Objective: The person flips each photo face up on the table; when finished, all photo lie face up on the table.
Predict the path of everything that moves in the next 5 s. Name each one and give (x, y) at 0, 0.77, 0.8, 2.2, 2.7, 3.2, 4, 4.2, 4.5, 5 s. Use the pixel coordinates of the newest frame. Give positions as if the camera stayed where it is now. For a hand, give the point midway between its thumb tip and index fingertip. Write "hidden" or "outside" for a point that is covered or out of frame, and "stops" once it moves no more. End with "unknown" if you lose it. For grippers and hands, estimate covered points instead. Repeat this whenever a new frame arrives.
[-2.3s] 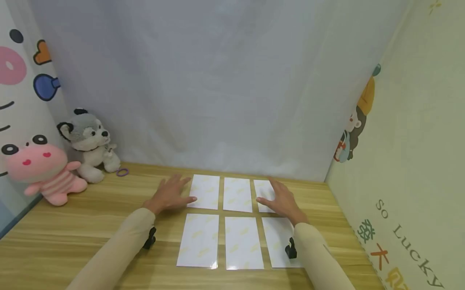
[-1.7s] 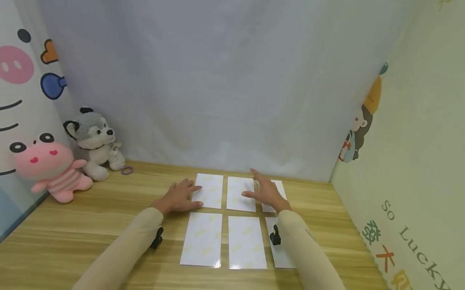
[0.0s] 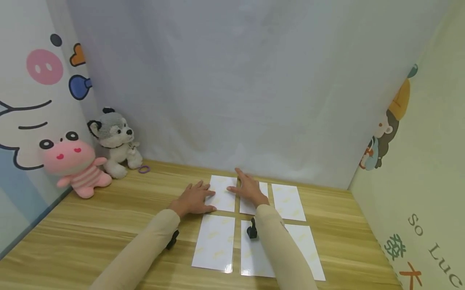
photo of a woman with blossoms: (222, 193) (222, 191) (222, 191) (225, 187) (226, 181) stops
left hand: (214, 197) (214, 197) (214, 197) (220, 193) (224, 190) (226, 187) (225, 179) (224, 177) (224, 176) (220, 172)
right hand: (229, 175) (229, 168) (229, 168) (235, 167) stops

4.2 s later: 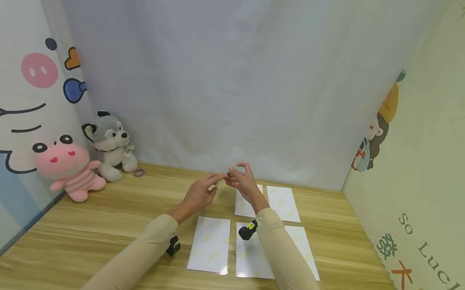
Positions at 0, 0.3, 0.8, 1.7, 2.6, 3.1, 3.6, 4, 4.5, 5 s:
photo of a woman with blossoms: (220, 180) (220, 180) (220, 180) (214, 180) (216, 184) (216, 192) (214, 194) stops
left hand: (220, 179) (219, 178) (216, 174) (204, 169) (203, 178) (206, 194) (204, 196) (204, 195) (204, 196) (204, 200)
right hand: (230, 165) (230, 164) (231, 168) (229, 176) (232, 174) (230, 176) (227, 181) (225, 181) (226, 186) (233, 175)

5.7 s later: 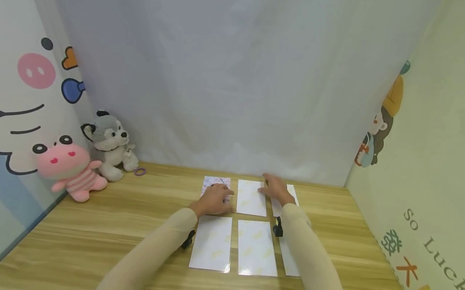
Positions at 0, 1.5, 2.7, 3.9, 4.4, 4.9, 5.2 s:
photo of a potted plant: (251, 197) (253, 194) (255, 181) (251, 184) (250, 180) stops
left hand: (232, 197) (242, 204) (255, 187) (246, 179) (241, 174) (237, 170) (239, 171)
right hand: (257, 179) (255, 174) (261, 166) (255, 164) (256, 170) (257, 177) (258, 177)

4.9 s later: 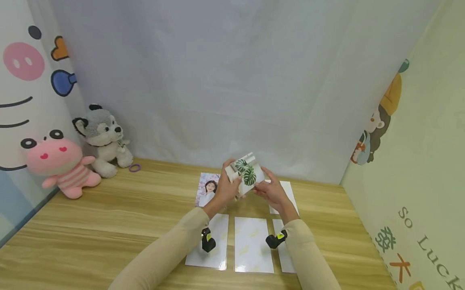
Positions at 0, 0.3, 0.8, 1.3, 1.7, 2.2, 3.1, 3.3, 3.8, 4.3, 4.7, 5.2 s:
photo of a potted plant: (246, 175) (246, 176) (250, 181) (250, 185) (249, 189) (247, 190) stops
left hand: (235, 167) (236, 168) (238, 173) (237, 185) (237, 195) (234, 199) (233, 203) (236, 201) (251, 195) (271, 201) stops
right hand: (255, 174) (256, 174) (260, 177) (262, 174) (258, 175) (254, 176) (252, 178) (259, 176) (278, 179) (281, 182) (280, 180) (282, 169)

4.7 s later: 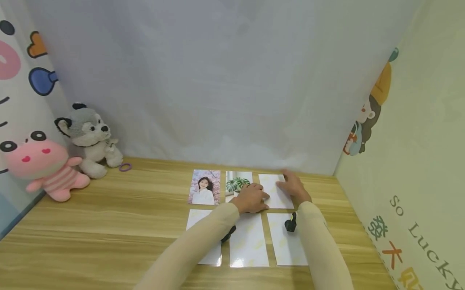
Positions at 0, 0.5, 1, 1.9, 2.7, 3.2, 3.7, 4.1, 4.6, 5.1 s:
photo of a waterfall: (276, 191) (276, 188) (277, 187) (276, 176) (273, 179) (272, 181) (271, 181) (269, 181) (266, 175) (266, 175)
left hand: (265, 198) (265, 199) (265, 198) (271, 188) (277, 187) (271, 180) (267, 178) (263, 173) (256, 166) (254, 166)
right hand: (274, 174) (276, 163) (275, 165) (280, 155) (279, 157) (278, 158) (277, 159) (276, 165) (277, 172) (276, 174)

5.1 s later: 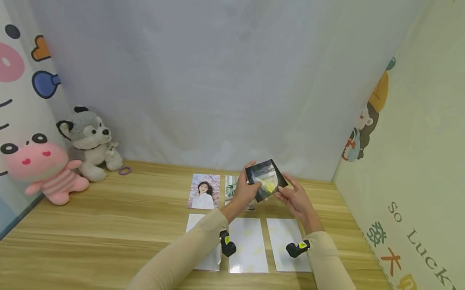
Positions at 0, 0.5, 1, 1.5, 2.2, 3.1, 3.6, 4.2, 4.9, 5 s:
photo of a waterfall: (266, 180) (269, 180) (275, 183) (275, 189) (275, 192) stops
left hand: (254, 170) (256, 172) (257, 180) (259, 191) (260, 198) (263, 203) (262, 206) (263, 205) (265, 203) (266, 202)
right hand: (276, 179) (280, 179) (289, 175) (287, 175) (280, 176) (277, 181) (277, 181) (278, 177) (283, 179) (283, 179)

